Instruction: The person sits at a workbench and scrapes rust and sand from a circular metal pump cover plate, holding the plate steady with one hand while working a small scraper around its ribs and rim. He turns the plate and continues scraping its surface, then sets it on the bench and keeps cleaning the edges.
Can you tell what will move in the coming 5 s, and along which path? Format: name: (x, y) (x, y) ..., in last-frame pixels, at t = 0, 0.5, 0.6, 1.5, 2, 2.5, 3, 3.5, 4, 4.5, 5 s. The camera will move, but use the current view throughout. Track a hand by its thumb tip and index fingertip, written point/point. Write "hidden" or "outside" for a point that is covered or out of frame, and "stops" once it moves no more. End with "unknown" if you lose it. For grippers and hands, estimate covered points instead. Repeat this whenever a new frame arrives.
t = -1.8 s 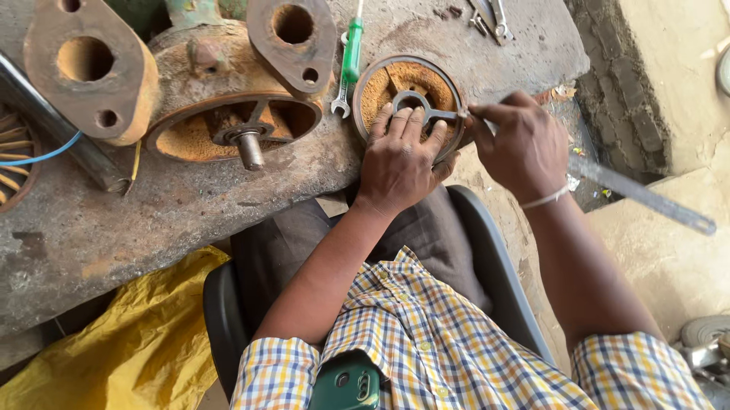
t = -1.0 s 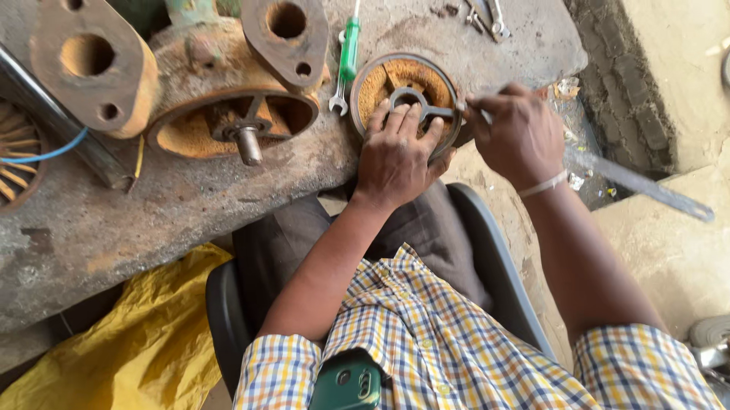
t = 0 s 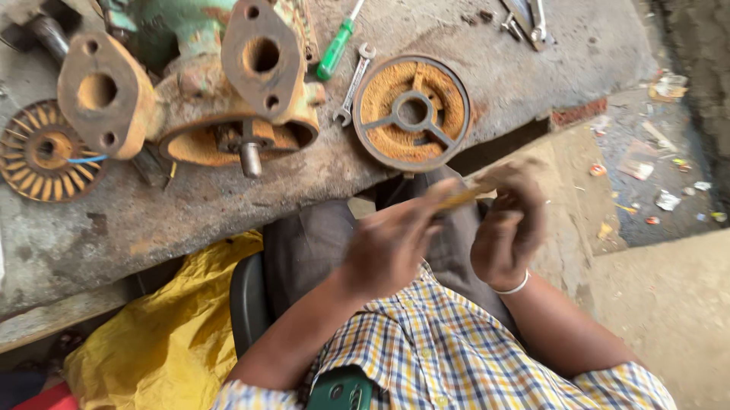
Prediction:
round rusty pump cover plate: (412, 112) (412, 112) (412, 112) (394, 116) (425, 96) stops
flat hacksaw blade scraper: (454, 202) (366, 213) (371, 203) (392, 138) (391, 160) (304, 198) (310, 191) (300, 199) (293, 197) (307, 196) (318, 192)
left hand: (437, 228)/(443, 183) (351, 240)/(359, 203) (359, 234)/(364, 197) (375, 169)/(380, 120) (392, 178)/(417, 135) (387, 190)/(426, 151) (404, 180)/(436, 151) (384, 179)/(428, 151) (390, 178)/(432, 149) (389, 176)/(435, 147) (394, 175)/(441, 144)
right hand: (488, 214)/(487, 186) (414, 238)/(411, 222) (429, 228)/(432, 206) (422, 172)/(438, 111) (436, 160)/(489, 109) (427, 162)/(466, 117) (426, 159)/(463, 117) (425, 162)/(472, 116) stops

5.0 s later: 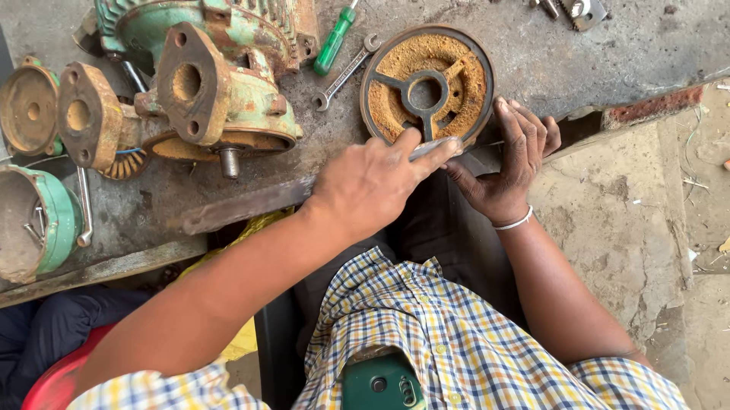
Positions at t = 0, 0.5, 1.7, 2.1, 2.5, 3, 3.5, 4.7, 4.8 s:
flat hacksaw blade scraper: (315, 188) (318, 193) (313, 210) (325, 202) (322, 215) (320, 216) (330, 210) (332, 199) (330, 202)
left hand: (397, 174)/(451, 143) (402, 177)/(450, 140) (408, 183)/(452, 139) (417, 175)/(463, 133) (414, 186)/(464, 142) (415, 180)/(459, 140) (420, 176)/(465, 133) (413, 177)/(458, 135) (413, 179)/(460, 134)
right hand: (440, 160)/(503, 107) (440, 157)/(531, 100) (442, 157)/(495, 109) (440, 154)/(490, 107) stops

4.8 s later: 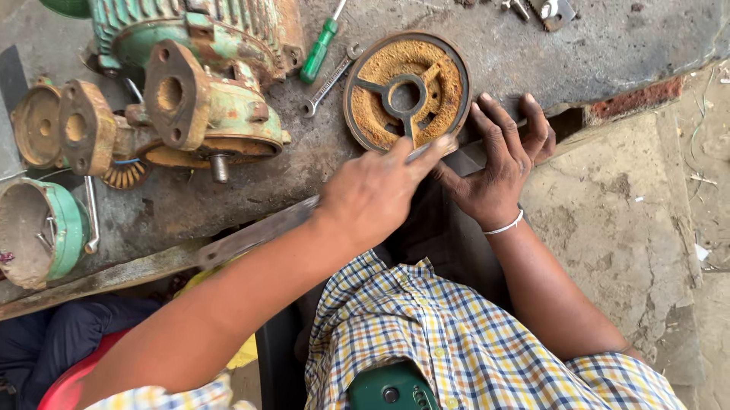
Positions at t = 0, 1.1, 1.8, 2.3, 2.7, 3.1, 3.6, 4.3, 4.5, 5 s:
round rusty pump cover plate: (406, 95) (409, 96) (408, 97) (410, 96) (414, 101) (418, 103) (409, 97) stops
flat hacksaw blade scraper: (319, 205) (306, 209) (288, 215) (290, 215) (293, 225) (328, 221) (317, 214) (327, 205) (333, 198) (337, 194)
left hand: (399, 181)/(442, 135) (383, 192)/(425, 147) (369, 191)/(415, 147) (369, 193)/(412, 150) (368, 207)/(408, 158) (397, 201)/(438, 150) (405, 179)/(440, 136) (413, 166)/(442, 124) (415, 164)/(445, 123) (417, 163)/(450, 123)
right hand: (429, 153)/(470, 108) (428, 157)/(474, 109) (424, 160)/(473, 111) (427, 160)/(474, 112) (431, 164)/(483, 117) (443, 163)/(490, 120) (432, 152)/(477, 107) stops

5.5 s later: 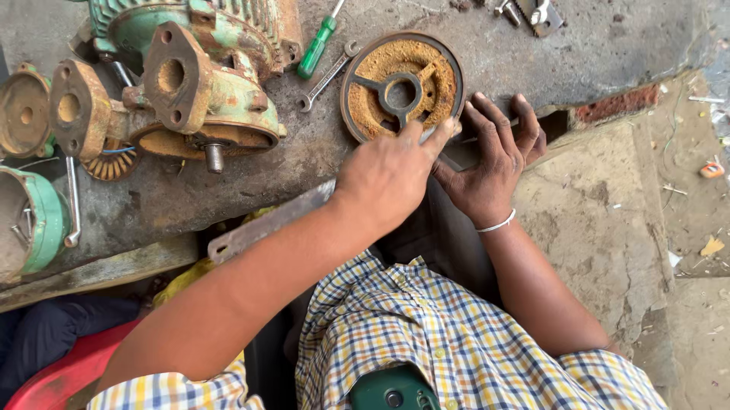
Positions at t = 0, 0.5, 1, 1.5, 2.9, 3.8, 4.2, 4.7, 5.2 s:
flat hacksaw blade scraper: (333, 191) (336, 182) (332, 183) (326, 190) (345, 198) (389, 155) (292, 196) (297, 198) (299, 200)
left hand: (413, 160)/(443, 119) (419, 153)/(446, 114) (414, 157)/(444, 118) (407, 161)/(443, 124) (409, 190)/(399, 142) (392, 176)/(399, 123) (384, 181)/(413, 154) (384, 183)/(421, 154) (380, 186)/(418, 153)
right hand: (427, 150)/(464, 109) (428, 148)/(464, 106) (427, 147)/(463, 108) (426, 148)/(463, 107) (450, 155)/(506, 97) (429, 160)/(490, 92) (419, 160)/(478, 98) (417, 163)/(472, 103) (415, 164)/(471, 103)

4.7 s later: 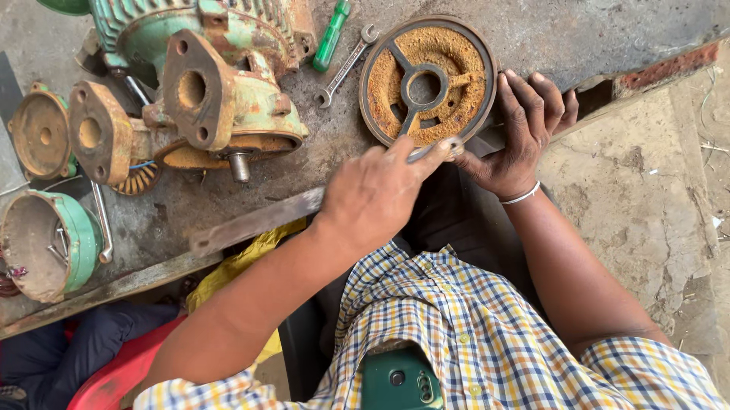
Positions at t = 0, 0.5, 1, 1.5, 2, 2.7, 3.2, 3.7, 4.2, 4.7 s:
left hand: (412, 174)/(450, 140) (407, 178)/(447, 140) (414, 174)/(450, 137) (415, 174)/(451, 135) (417, 175)/(454, 133) (400, 183)/(435, 142) (419, 185)/(437, 155) (415, 185)/(440, 158) (424, 171)/(448, 144) (429, 170)/(452, 145)

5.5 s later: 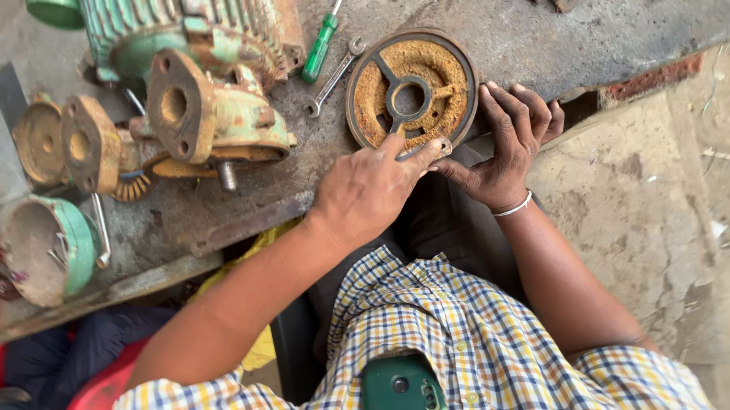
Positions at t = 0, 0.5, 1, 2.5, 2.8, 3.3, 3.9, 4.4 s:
flat hacksaw blade scraper: (314, 200) (320, 201) (343, 203) (301, 203) (296, 202) (296, 199) (294, 203) (301, 200)
left hand: (420, 167)/(447, 137) (417, 169)/(439, 136) (418, 165)/(424, 130) (419, 181)/(423, 153) (416, 179)/(424, 148) (413, 176)/(421, 150) (411, 175)/(423, 145) (411, 169)/(424, 141)
right hand: (427, 162)/(484, 90) (425, 165)/(484, 92) (457, 157)/(462, 105) (432, 153)/(479, 87) (430, 155)/(475, 87) (427, 159)/(470, 89) (423, 157)/(468, 89) (421, 158)/(484, 83)

